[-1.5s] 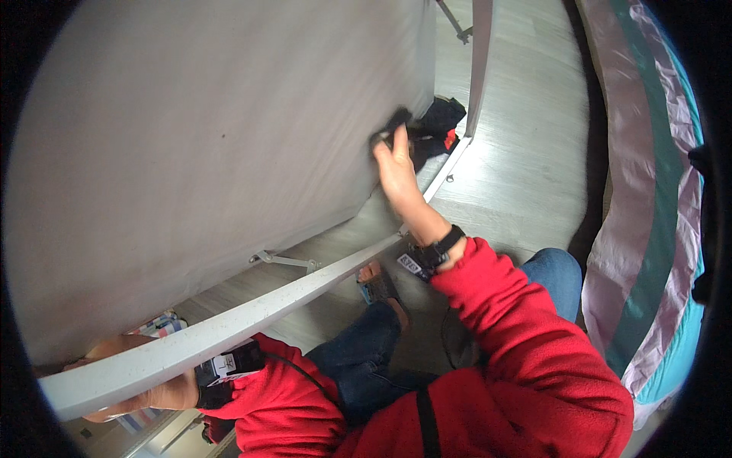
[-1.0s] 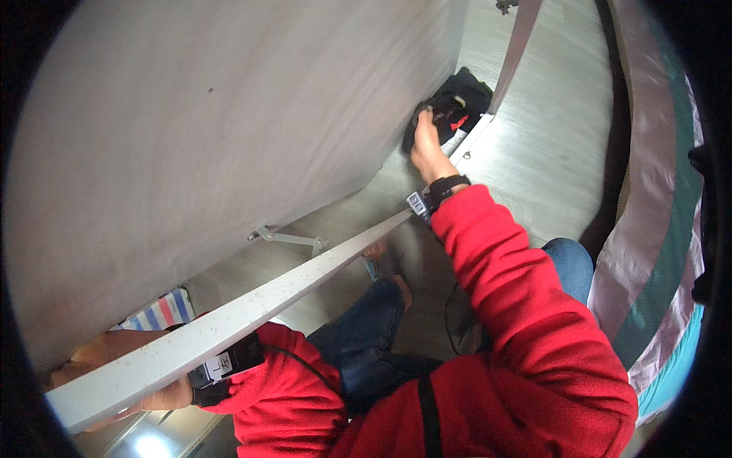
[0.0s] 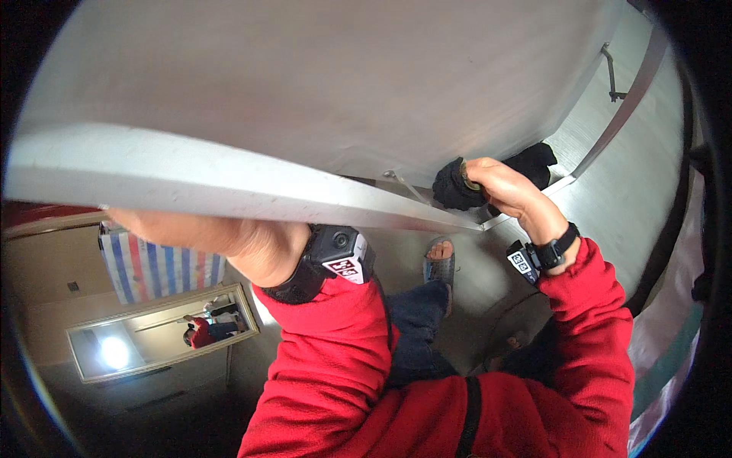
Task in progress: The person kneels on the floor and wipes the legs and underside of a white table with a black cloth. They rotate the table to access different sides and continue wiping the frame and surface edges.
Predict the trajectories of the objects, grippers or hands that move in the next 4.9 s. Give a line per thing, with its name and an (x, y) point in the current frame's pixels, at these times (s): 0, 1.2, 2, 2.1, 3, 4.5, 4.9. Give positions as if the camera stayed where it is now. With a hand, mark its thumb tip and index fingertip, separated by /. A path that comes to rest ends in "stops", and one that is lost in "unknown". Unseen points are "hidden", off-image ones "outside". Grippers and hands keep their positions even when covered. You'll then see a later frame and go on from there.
black cloth: (471, 185) (473, 191) (490, 192) (481, 181) (418, 173) (474, 182) (473, 185)
white folding table: (326, 86) (343, 56) (347, 48) (340, 48) (348, 68) (372, 55) (373, 64)
left hand: (168, 177)/(156, 154) (106, 150)/(135, 111) (119, 142)/(128, 106) (117, 144)/(124, 108) (128, 147)/(154, 123) (139, 127)/(151, 111) (152, 127)/(168, 126)
right hand: (462, 176)/(456, 188) (473, 167)/(476, 173) (500, 180)/(483, 156) (489, 169)/(475, 146) (430, 153)/(399, 150) (427, 175)/(411, 165) (416, 178)/(400, 166)

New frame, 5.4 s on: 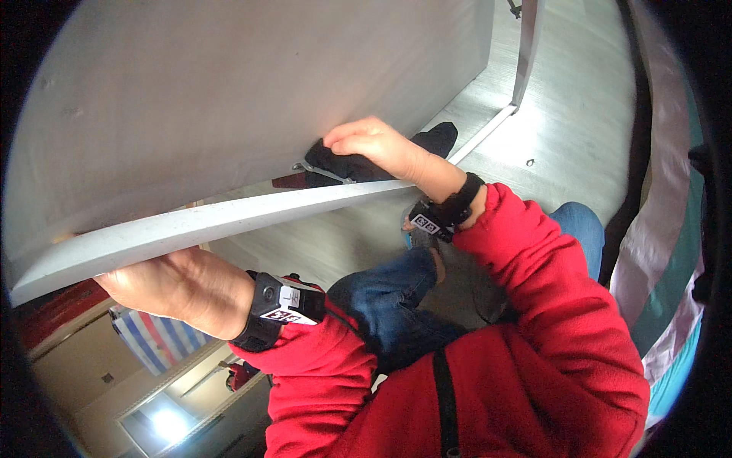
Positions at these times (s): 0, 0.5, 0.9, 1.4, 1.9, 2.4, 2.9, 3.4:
black cloth: (360, 164) (386, 164) (414, 155) (421, 148) (412, 151) (381, 161) (398, 159) (404, 155)
white folding table: (246, 92) (262, 72) (272, 82) (266, 74) (275, 84) (275, 77) stops
left hand: (102, 232)/(113, 220) (117, 207)/(92, 214) (99, 250)/(116, 245) (120, 212)/(101, 216) (112, 223)/(120, 228) (102, 218)/(108, 218) (109, 220)/(104, 222) (106, 214)/(111, 230)
right hand: (346, 154)/(332, 152) (356, 157)/(349, 153) (422, 132)/(422, 126) (439, 119)/(453, 105) (409, 168)/(425, 135) (386, 150)/(386, 144) (412, 139)/(419, 143) (414, 135)/(417, 140)

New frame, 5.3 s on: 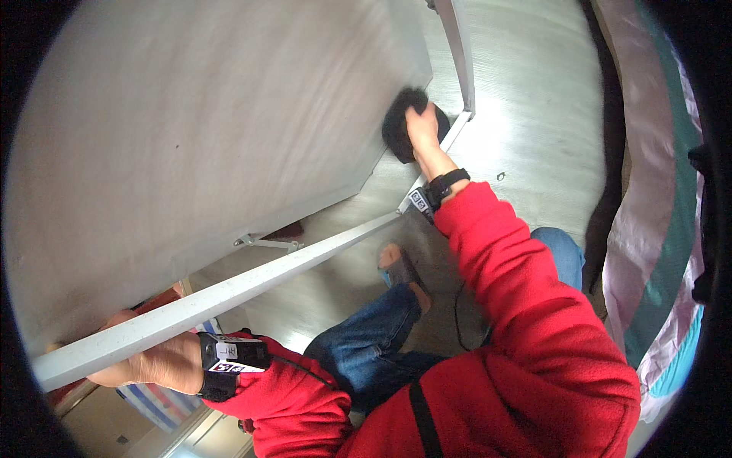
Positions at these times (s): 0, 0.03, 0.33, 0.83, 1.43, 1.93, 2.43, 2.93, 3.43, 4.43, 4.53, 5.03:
black cloth: (403, 124) (403, 129) (406, 83) (412, 92) (413, 86) (403, 85) (409, 93) (386, 105) (381, 134) (315, 165) (332, 134) (315, 142)
white folding table: (206, 143) (207, 142) (196, 144) (200, 144) (199, 144) (196, 141) (195, 149) (197, 147) (197, 137) (181, 131) (176, 134) (170, 120)
left hand: (79, 331)/(83, 321) (81, 328)/(81, 314) (75, 341)/(66, 319) (87, 365)/(83, 342) (88, 362)/(68, 343) (88, 357)/(66, 347) (89, 366)/(70, 345) (91, 358)/(68, 356) (91, 355)/(74, 345) (78, 329)/(61, 316) (82, 327)/(68, 316) (62, 345)/(46, 319)
right hand: (400, 99)/(413, 88) (402, 104)/(411, 97) (416, 65)/(432, 52) (427, 69)/(428, 63) (428, 69)/(427, 58) (416, 72)/(414, 59) (420, 65)/(418, 56) (391, 99)/(403, 86) (383, 119)/(395, 106) (320, 169)/(313, 146) (347, 124)/(352, 97) (328, 145)/(324, 115)

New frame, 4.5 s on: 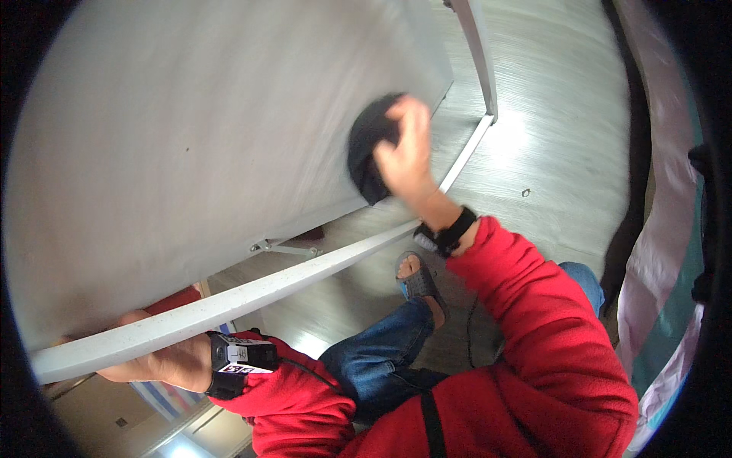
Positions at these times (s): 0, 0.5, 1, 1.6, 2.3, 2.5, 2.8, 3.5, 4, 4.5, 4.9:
black cloth: (368, 147) (351, 155) (321, 129) (224, 176) (245, 113) (230, 173) (343, 51) (165, 2) (373, 93) outside hidden
white folding table: (206, 137) (200, 123) (167, 136) (130, 168) (113, 179) (112, 174) (91, 158) (79, 149) (75, 121) (40, 145) (65, 133)
left hand: (97, 326)/(82, 310) (74, 343)/(58, 311) (77, 335)/(61, 313) (81, 317)/(72, 301) (81, 313)/(75, 286) (79, 312)/(72, 284) (77, 317)/(70, 283) (78, 313)/(71, 276) (73, 307)/(71, 271) (74, 324)/(73, 274) (77, 318)/(77, 275)
right hand: (384, 137)/(391, 109) (364, 158)/(362, 127) (345, 138)/(331, 110) (274, 140)/(225, 114) (276, 120)/(242, 83) (263, 138)/(219, 114) outside unknown

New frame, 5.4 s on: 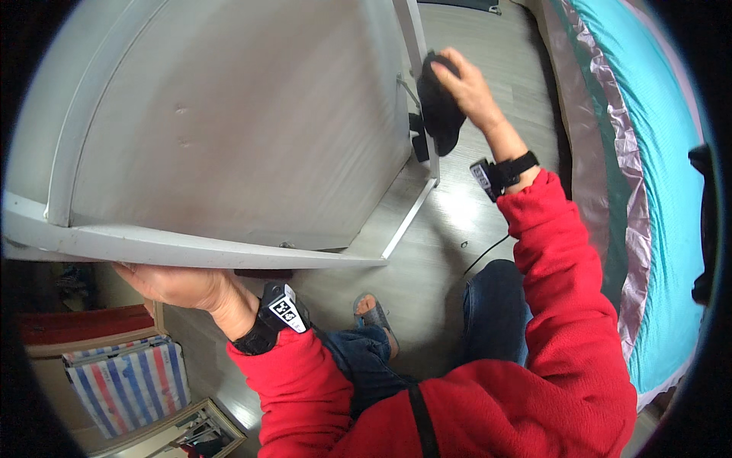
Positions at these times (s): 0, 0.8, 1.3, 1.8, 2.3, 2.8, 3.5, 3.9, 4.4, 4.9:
black cloth: (438, 106) (440, 207) (479, 185) (454, 215) (448, 212) (457, 178) (501, 69) hidden hidden (459, 24)
white folding table: (212, 120) (195, 88) (218, 121) (238, 136) (174, 88) (167, 83) (185, 61) (158, 86) (120, 87) (157, 28)
left hand: (137, 230)/(121, 223) (116, 247)/(119, 212) (115, 244)/(120, 214) (118, 240)/(113, 212) (131, 261)/(115, 229) (134, 248)/(127, 216) (138, 227)/(145, 199) (138, 235)/(147, 203) (141, 235)/(150, 203) (144, 223)/(150, 194)
right hand: (431, 68)/(432, 63) (434, 201)/(443, 199) (503, 165)/(494, 171) (458, 231)/(454, 223) (452, 221)/(459, 196) (478, 176)/(475, 170) (575, 64)/(525, 27) unknown

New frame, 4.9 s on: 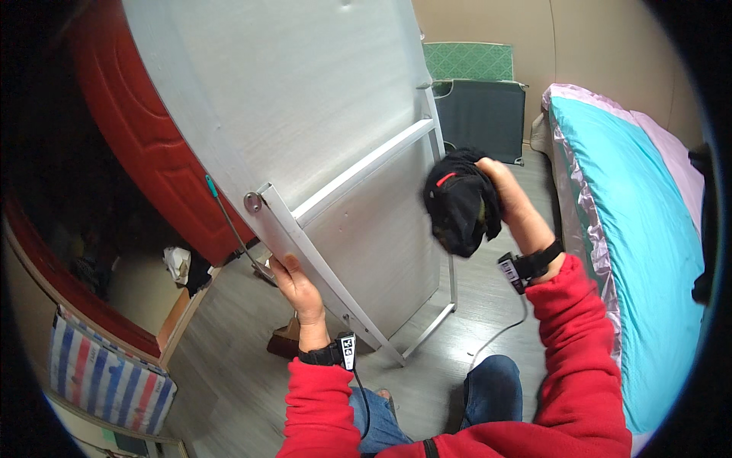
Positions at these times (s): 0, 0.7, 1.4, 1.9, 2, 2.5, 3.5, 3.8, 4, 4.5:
black cloth: (461, 200) (434, 70) (462, 91) (455, 89) (455, 90) (458, 100) (471, 105) (471, 105) (468, 106) (460, 95)
white folding table: (326, 160) (327, 166) (325, 171) (329, 173) stops
right hand: (476, 157)/(465, 159) (429, 69)/(443, 43) (459, 65)/(472, 50) (443, 47)/(447, 53) (439, 52)/(448, 57) (439, 65)/(436, 64) (435, 81)/(443, 64) (433, 81)/(444, 63) (434, 83)/(441, 67) (448, 59)/(442, 53)

